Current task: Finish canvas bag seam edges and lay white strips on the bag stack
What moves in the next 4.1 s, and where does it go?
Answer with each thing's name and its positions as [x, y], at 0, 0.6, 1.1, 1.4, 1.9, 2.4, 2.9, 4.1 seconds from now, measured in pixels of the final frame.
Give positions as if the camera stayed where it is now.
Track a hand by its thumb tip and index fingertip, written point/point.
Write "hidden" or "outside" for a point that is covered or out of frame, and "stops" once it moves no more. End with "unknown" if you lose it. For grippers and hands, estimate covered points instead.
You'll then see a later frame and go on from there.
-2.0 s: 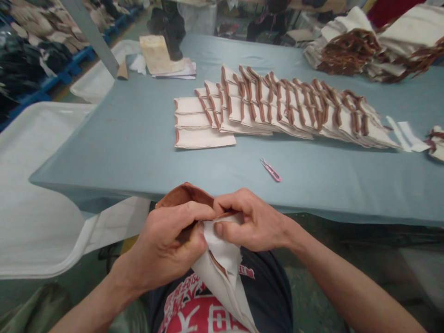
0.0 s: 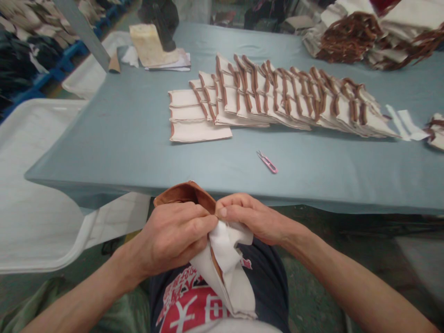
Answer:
cream canvas bag with brown trim: [212, 248] [211, 237] [212, 236] [209, 240] [210, 239] [210, 246] [203, 249] [203, 255]
white fabric strip: [229, 242] [226, 253] [232, 246] [228, 254] [228, 257] [226, 260] [230, 258] [216, 269]
left hand: [203, 225]/[217, 230] [207, 229]/[212, 243] [204, 240]/[215, 225] [210, 218]/[201, 243] [206, 232]/[204, 248] [209, 235]/[202, 248] [207, 234]/[195, 241] [213, 240]/[188, 261]
right hand: [213, 219]/[227, 226] [228, 230]/[229, 242] [233, 221]/[236, 232] [227, 228]/[226, 237] [223, 232]/[224, 241] [212, 239]/[230, 246] [220, 231]/[231, 242] [216, 247]/[224, 255]

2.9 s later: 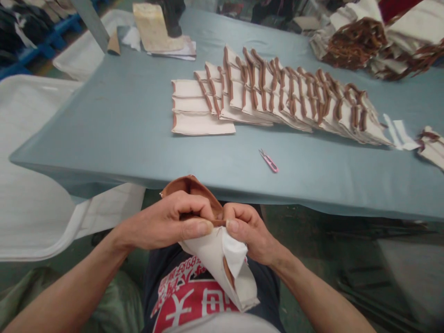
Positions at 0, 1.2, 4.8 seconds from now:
white fabric strip: [234, 252] [222, 263] hidden
left hand: [213, 227]/[199, 234] [219, 233]/[192, 253] unknown
right hand: [227, 225]/[235, 237] [222, 241]/[230, 249] unknown

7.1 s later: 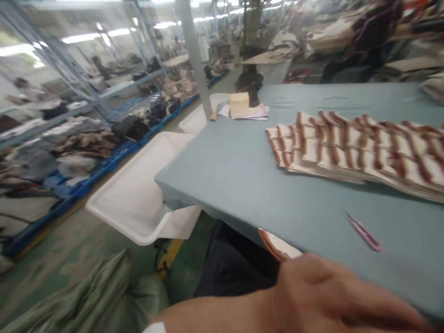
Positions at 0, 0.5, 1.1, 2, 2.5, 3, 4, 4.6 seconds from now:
cream canvas bag with brown trim: [286, 239] [317, 276] [281, 268] [286, 271] [279, 265] [275, 261] [279, 271] [297, 298]
left hand: [389, 332]/[356, 323] [340, 291]/[344, 295] [295, 282]/[298, 293] [311, 298]/[313, 306] [296, 278]/[305, 291] [294, 278]/[309, 296] [306, 296]/[311, 317] [295, 280]/[300, 300]

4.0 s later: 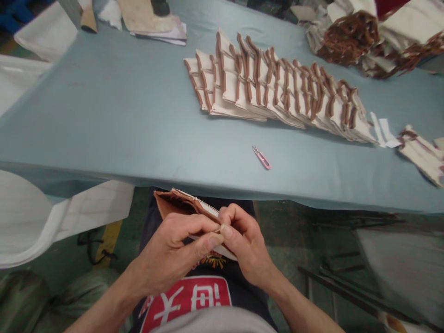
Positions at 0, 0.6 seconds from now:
cream canvas bag with brown trim: [205, 217] [221, 235]
left hand: [219, 234]/[222, 249] [208, 225]/[211, 242]
right hand: [219, 228]/[226, 237] [221, 223]/[217, 224]

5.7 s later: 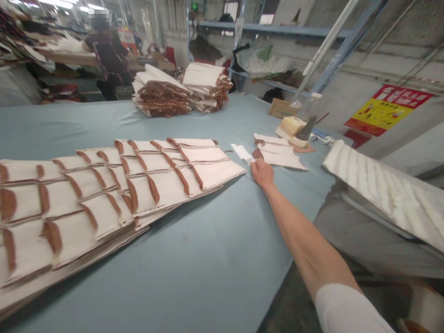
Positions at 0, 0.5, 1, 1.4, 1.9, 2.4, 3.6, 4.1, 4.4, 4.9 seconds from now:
white fabric strip: [243, 153] [250, 198] hidden hidden hidden outside outside hidden hidden hidden
white fabric strip: [238, 151] [247, 203] hidden hidden hidden hidden hidden hidden hidden hidden
right hand: [250, 165]/[255, 164] [244, 219]/[247, 222] unknown

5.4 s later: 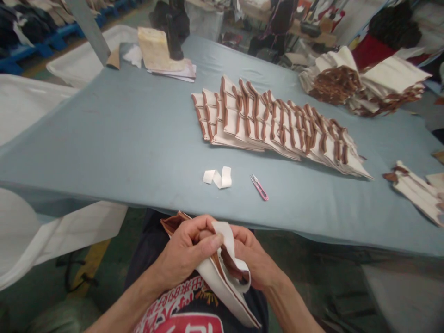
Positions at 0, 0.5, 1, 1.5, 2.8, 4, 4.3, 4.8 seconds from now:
cream canvas bag with brown trim: [214, 273] [220, 272] [187, 276] [200, 271] [199, 252] [216, 262] [219, 267] [217, 273]
white fabric strip: [230, 248] [222, 229] [201, 255] [223, 255] [218, 250] [226, 263] [228, 265] [228, 268]
left hand: [225, 237]/[218, 242] [227, 233]/[215, 246] [153, 254]/[164, 279] [183, 264]/[165, 293] [207, 237]/[190, 267] [216, 238]/[204, 263] [219, 238]/[205, 264] [215, 242]/[197, 267]
right hand: [226, 242]/[223, 252] [225, 229]/[222, 232] [203, 252]/[207, 261] [226, 242]/[227, 252] [220, 243]/[222, 253] [222, 245]/[227, 253] [228, 248]/[232, 256] [222, 249]/[228, 258]

